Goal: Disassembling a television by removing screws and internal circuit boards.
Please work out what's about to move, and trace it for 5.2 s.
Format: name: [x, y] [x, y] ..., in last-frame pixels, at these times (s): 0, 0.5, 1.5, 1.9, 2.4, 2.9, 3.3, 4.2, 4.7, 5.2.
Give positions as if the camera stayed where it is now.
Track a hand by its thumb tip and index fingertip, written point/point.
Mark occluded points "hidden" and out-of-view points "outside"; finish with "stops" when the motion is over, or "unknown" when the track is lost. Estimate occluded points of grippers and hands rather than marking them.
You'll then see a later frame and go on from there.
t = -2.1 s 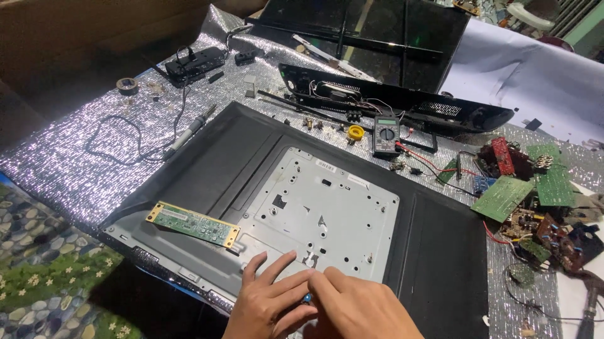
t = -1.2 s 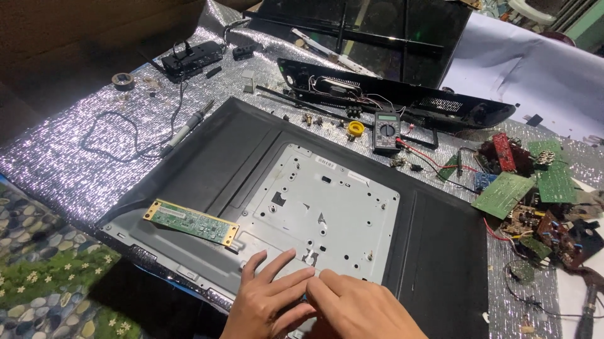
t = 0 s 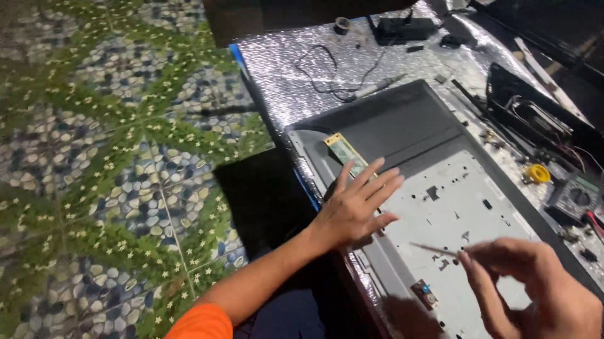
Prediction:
small thin screwdriver: [447, 252] [371, 114] [346, 107] [344, 108] [345, 108] [346, 107] [347, 107] [344, 107] stops
left hand: [395, 221]/[399, 183] [395, 200]/[392, 177] [383, 196]/[389, 172] [382, 195]/[389, 172] [383, 194]/[388, 172] [382, 195]/[389, 173] [382, 197]/[389, 173] [381, 194]/[388, 170] [381, 196]/[387, 173] [379, 197]/[386, 175]
right hand: [467, 264]/[491, 250] [364, 117]/[372, 103] [349, 114]/[349, 93] [346, 113]/[348, 96] [348, 114]/[349, 95] [350, 116]/[350, 93] [349, 115]/[351, 93] [350, 116]/[347, 92] [340, 107]/[347, 92] [346, 107]/[348, 102]

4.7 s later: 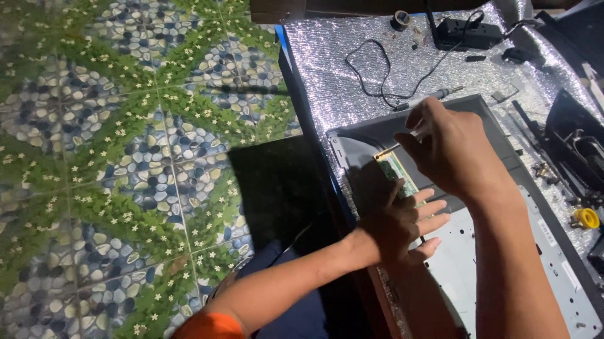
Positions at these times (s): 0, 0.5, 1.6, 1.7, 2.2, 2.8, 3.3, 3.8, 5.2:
left hand: [433, 242]/[442, 217] [431, 243]/[442, 219] [435, 243]/[442, 225] [435, 243]/[445, 225] [432, 250]/[443, 225] [434, 247]/[448, 224] [432, 250]/[448, 227] [433, 250]/[450, 229] [440, 257]/[438, 244]
right hand: [404, 140]/[418, 125] [409, 139]/[411, 133] [399, 144]/[402, 132] [402, 143]/[406, 131] [402, 140]/[398, 128] [407, 137]/[407, 130] [398, 145]/[411, 133] [403, 141]/[402, 128] [411, 150]/[418, 129]

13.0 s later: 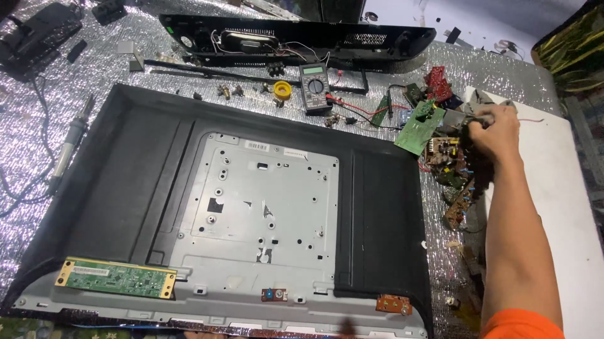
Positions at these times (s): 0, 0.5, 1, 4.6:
brown circuit board with components: [444, 153] [443, 150] [444, 151] [455, 166]
right hand: [480, 125]/[478, 116] [460, 145]/[469, 132] [468, 177]/[465, 169] [520, 89]/[507, 56]

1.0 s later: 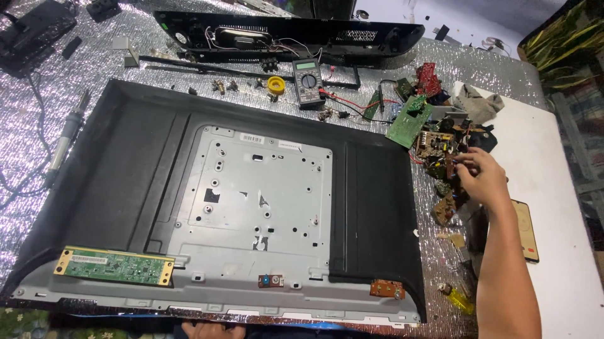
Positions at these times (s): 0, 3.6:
brown circuit board with components: [438, 144] [447, 155]
right hand: [461, 169]/[458, 161] [509, 79]/[497, 47]

